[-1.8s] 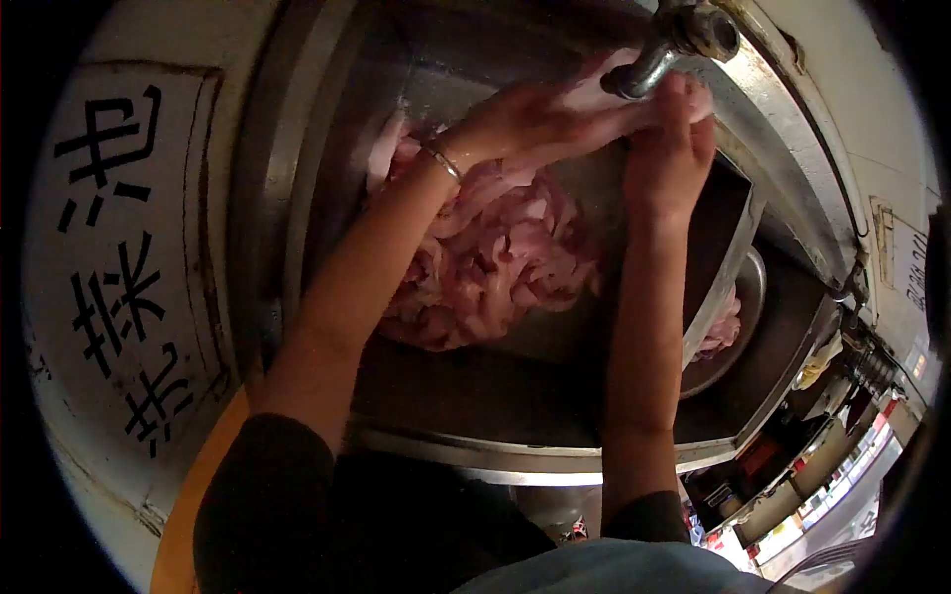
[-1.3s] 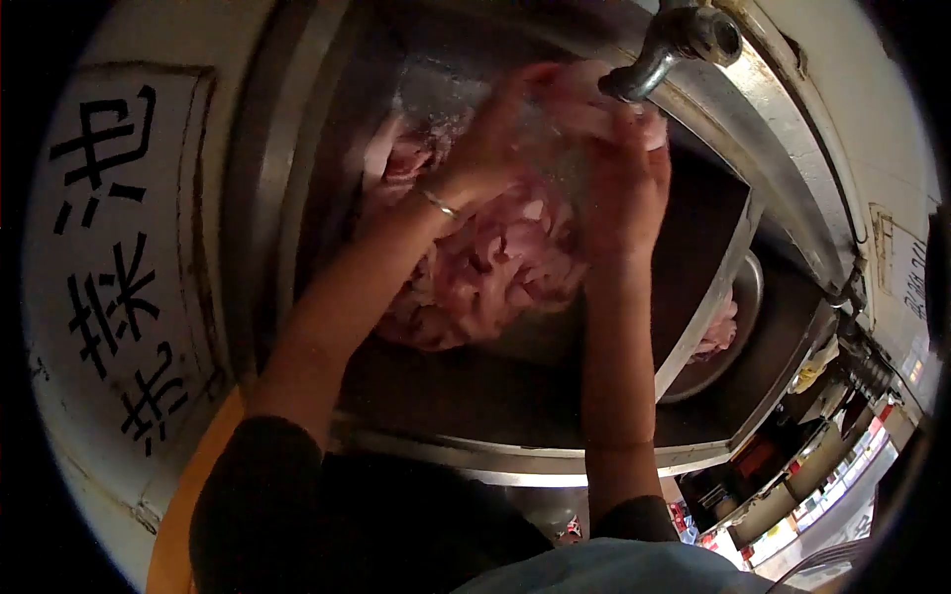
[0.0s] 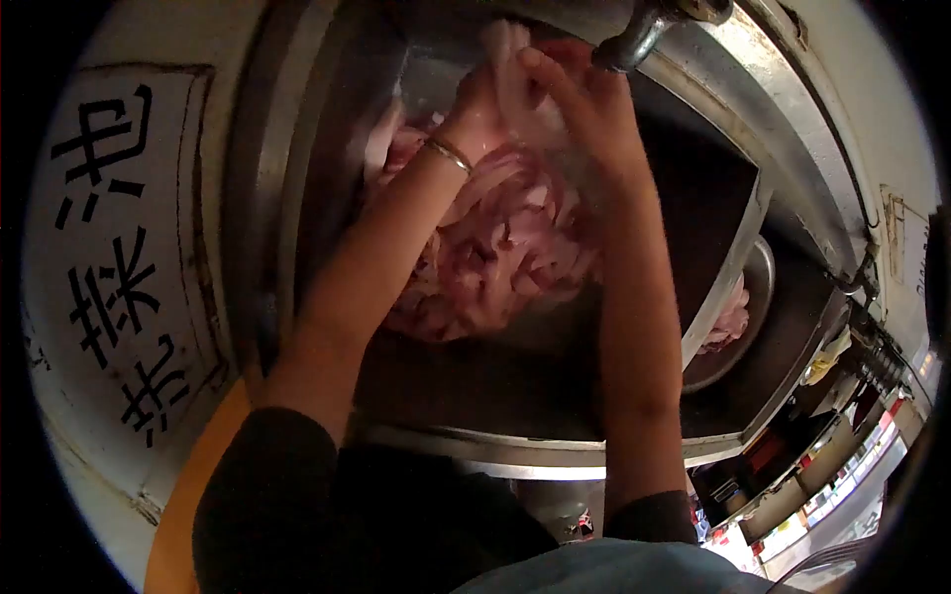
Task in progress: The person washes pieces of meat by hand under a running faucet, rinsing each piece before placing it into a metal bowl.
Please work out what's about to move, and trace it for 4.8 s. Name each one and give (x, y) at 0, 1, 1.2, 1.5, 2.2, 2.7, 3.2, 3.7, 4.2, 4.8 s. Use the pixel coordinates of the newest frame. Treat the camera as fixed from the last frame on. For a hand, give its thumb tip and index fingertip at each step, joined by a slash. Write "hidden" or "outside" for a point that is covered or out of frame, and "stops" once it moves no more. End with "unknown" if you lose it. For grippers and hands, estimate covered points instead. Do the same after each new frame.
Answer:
pale pink meat slice: (513, 82) (736, 318) hidden hidden hidden hidden hidden hidden hidden hidden
long fatty pork strip: hidden (521, 119) (553, 72) (558, 29) outside (552, 60) (662, 102) (709, 116) (724, 129) (757, 166)
left hand: (522, 47)/(536, 53) (528, 121)/(524, 106) (553, 86)/(550, 54) (562, 48)/(562, 2) outside (542, 59)/(543, 44) (636, 79)/(635, 61) (615, 90)/(616, 56) (576, 71)/(578, 59) (563, 69)/(564, 74)
right hand: (534, 68)/(532, 60) (756, 348)/(766, 338) (734, 270)/(750, 250) (546, 60)/(568, 27) (534, 82)/(529, 83) (573, 64)/(567, 53) (664, 101)/(661, 76) (733, 138)/(716, 108) (769, 158)/(740, 117) (799, 200)/(780, 156)

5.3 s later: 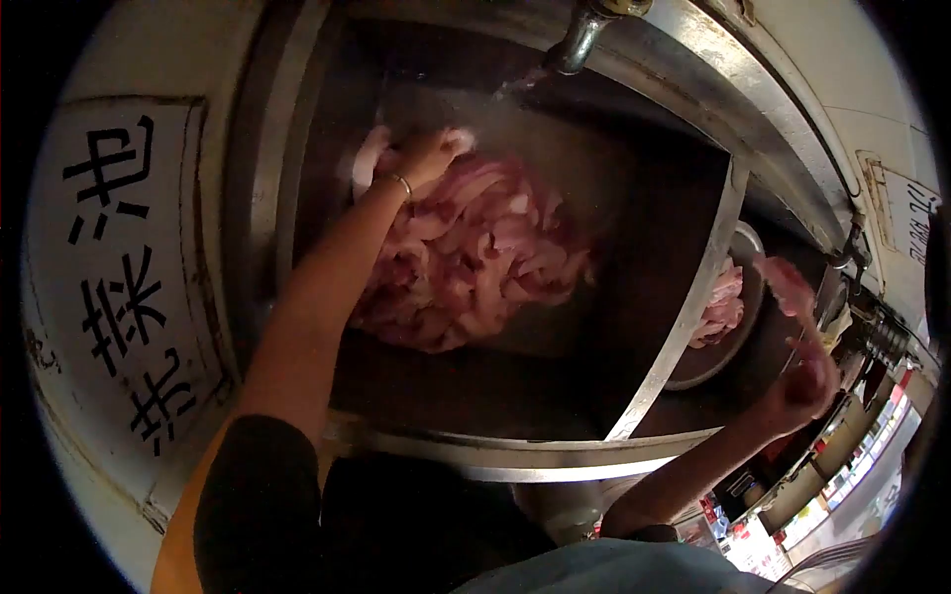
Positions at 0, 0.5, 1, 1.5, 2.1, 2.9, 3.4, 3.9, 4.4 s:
long fatty pork strip: (796, 315) (720, 308) hidden hidden hidden hidden hidden hidden hidden
long pink pork strip: (458, 141) (586, 86) (501, 51) (507, 79) (488, 93) (587, 76) (633, 79) (572, 112) (558, 92)
left hand: (461, 145)/(457, 136) (595, 84)/(593, 77) (494, 71)/(497, 43) (515, 120)/(520, 115) (478, 85)/(496, 59) (580, 82)/(577, 69) (544, 106)/(544, 85) (526, 81)/(526, 76) (532, 99)/(532, 81)
right hand: (810, 363)/(815, 343) (595, 206)/(618, 167) (508, 64)/(514, 65) (516, 46)/(523, 24) (513, 88)/(512, 84) (595, 56)/(580, 56) (732, 84)/(709, 67) (675, 107)/(648, 95) (583, 93)/(577, 77)

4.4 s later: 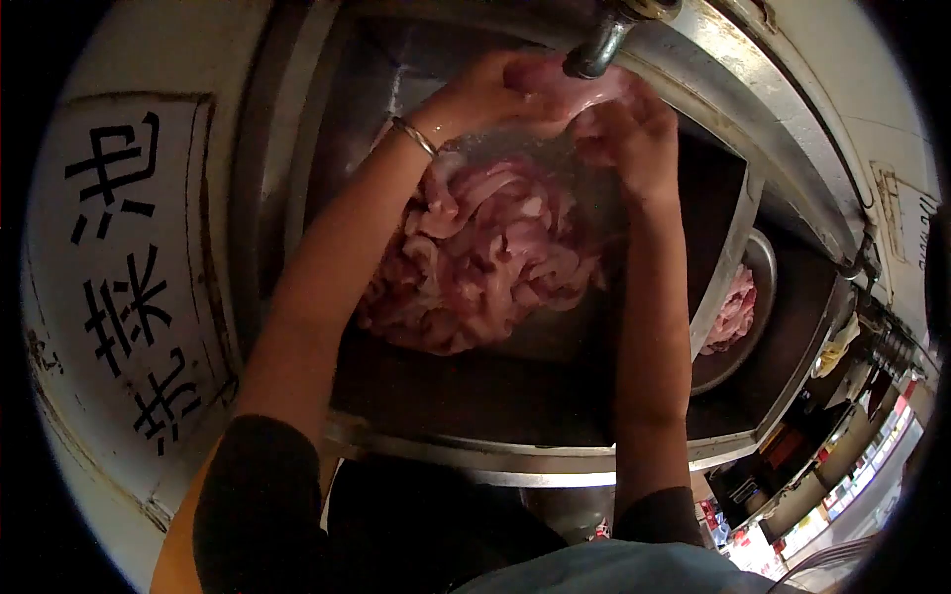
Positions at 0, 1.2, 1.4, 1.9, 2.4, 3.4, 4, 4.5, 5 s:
long pink pork strip: (580, 95) (625, 113) (646, 110) (641, 147) (778, 344) hidden hidden hidden hidden
thick pork belly slice: hidden hidden hidden hidden (471, 185) (541, 90) (509, 96) (522, 82) (531, 112)
left hand: (554, 102)/(553, 84) (560, 107)/(562, 80) (541, 99)/(553, 78) (543, 99)/(547, 90) (481, 187)/(480, 153) (547, 103)/(534, 83) (470, 96)/(468, 92) (521, 90)/(517, 62) (538, 81)/(555, 100)
right hand: (605, 98)/(600, 81) (665, 93)/(635, 80) (692, 102)/(660, 88) (709, 175)/(679, 146) (774, 365)/(783, 350) (509, 134)/(521, 121) (535, 74)/(528, 64) (555, 74)/(561, 66) (535, 46)/(532, 45)

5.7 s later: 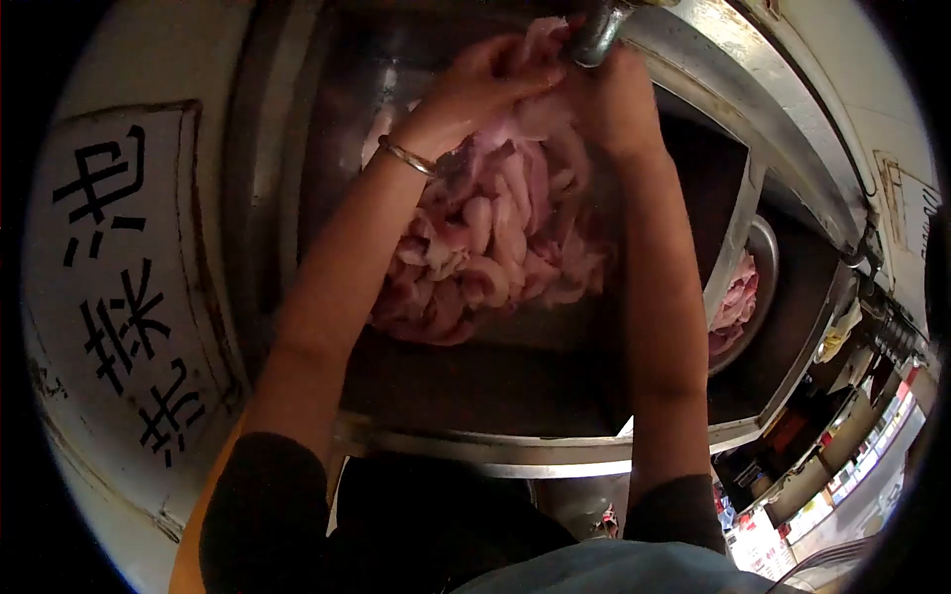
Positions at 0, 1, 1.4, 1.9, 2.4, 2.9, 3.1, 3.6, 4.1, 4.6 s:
thick pork belly slice: (538, 82) (612, 81) (529, 90) (619, 58) (665, 99) (558, 75) (539, 80) (770, 270) (760, 299) (760, 299)
fat-edged pork strip: hidden hidden hidden hidden hidden hidden hidden (511, 103) (527, 109) (494, 48)
left hand: (553, 68)/(547, 71) (528, 94)/(527, 84) (525, 87)/(538, 73) (524, 86)/(518, 82) (497, 78)/(498, 79) (536, 63)/(548, 56) (525, 61)/(538, 67) (489, 84)/(490, 77) (508, 99)/(505, 80) (504, 58)/(531, 42)
right hand: (561, 76)/(568, 48) (735, 37)/(694, 22) (604, 45)/(594, 49) (800, 96)/(769, 77) (847, 188)/(821, 162) (584, 120)/(594, 81) (572, 80)/(585, 56) (818, 286)/(819, 264) (689, 244)/(713, 212) (497, 89)/(510, 67)

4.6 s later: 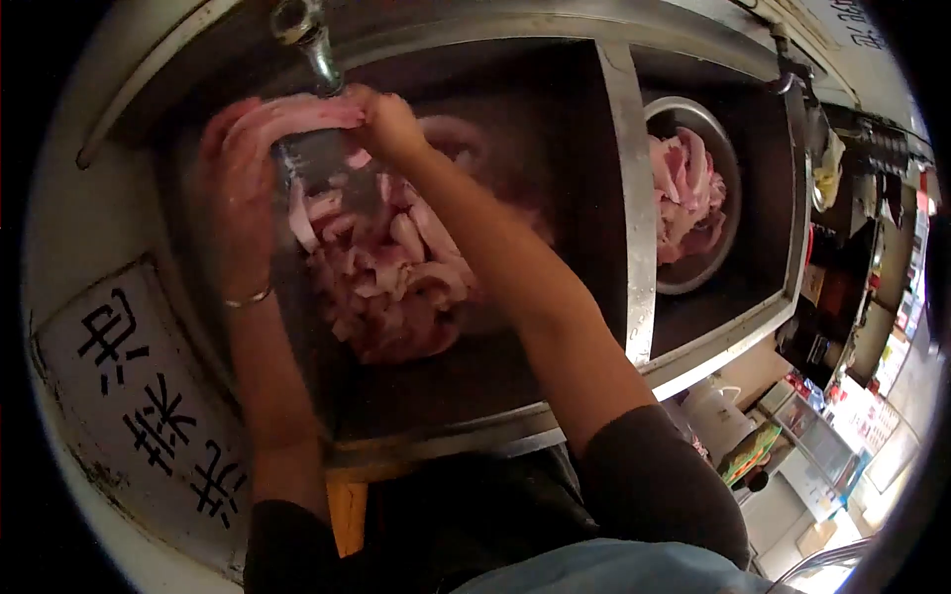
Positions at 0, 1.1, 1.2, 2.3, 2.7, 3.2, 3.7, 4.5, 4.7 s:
fat-edged pork strip: (294, 114) (349, 123) (367, 136) (398, 178) (691, 196) (685, 175) stops
broad flat meat slab: hidden hidden hidden hidden (399, 133) (379, 108) (340, 94) stops
left hand: (266, 137)/(278, 112) (359, 134)/(359, 119) (378, 109)/(385, 83) (354, 72)/(359, 94) (392, 127)/(389, 125) (383, 101)/(383, 98) (325, 110)/(326, 90) (327, 104)/(341, 101) (334, 103)/(343, 95)
right hand: (346, 127)/(347, 105) (374, 132)/(339, 122) (402, 144)/(368, 128) (398, 183)/(395, 169) (721, 190)/(700, 163) (475, 148)/(482, 103) (335, 103)/(341, 99) (341, 112)/(362, 83) (342, 97)/(356, 71)

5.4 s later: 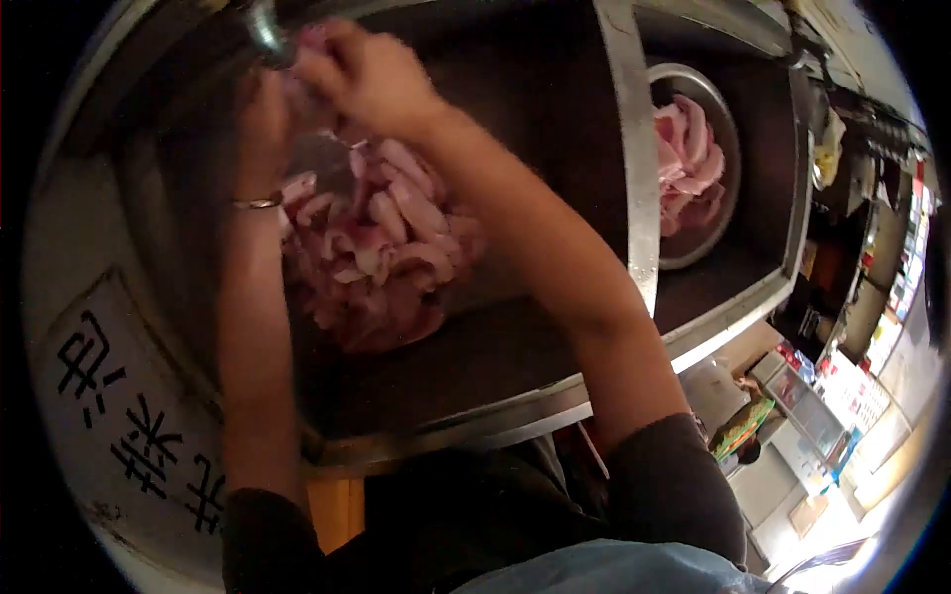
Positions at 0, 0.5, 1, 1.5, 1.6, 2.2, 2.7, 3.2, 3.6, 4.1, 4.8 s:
broad flat meat slab: (309, 77) (337, 78) (364, 4) (348, 35) (368, 31) (448, 14) (522, 42) (815, 192) (685, 143) stops
small reddish meat strip: hidden hidden hidden hidden hidden hidden hidden (359, 163) (345, 97) (308, 83) (319, 108)
left hand: (276, 66)/(300, 53) (339, 64)/(337, 51) (333, 122)/(329, 120) (362, 63)/(340, 30) (358, 67)/(342, 34) (338, 81)/(340, 69) (337, 80)/(340, 65) (367, 147)/(357, 147) (353, 54)/(362, 57) (300, 79)/(310, 60) (299, 78)/(300, 62)
right hand: (295, 80)/(320, 46) (303, 19)/(313, 23) outside outside outside outside outside (897, 255)/(895, 218) (683, 165)/(682, 138) (301, 72)/(306, 49) (312, 81)/(336, 66)

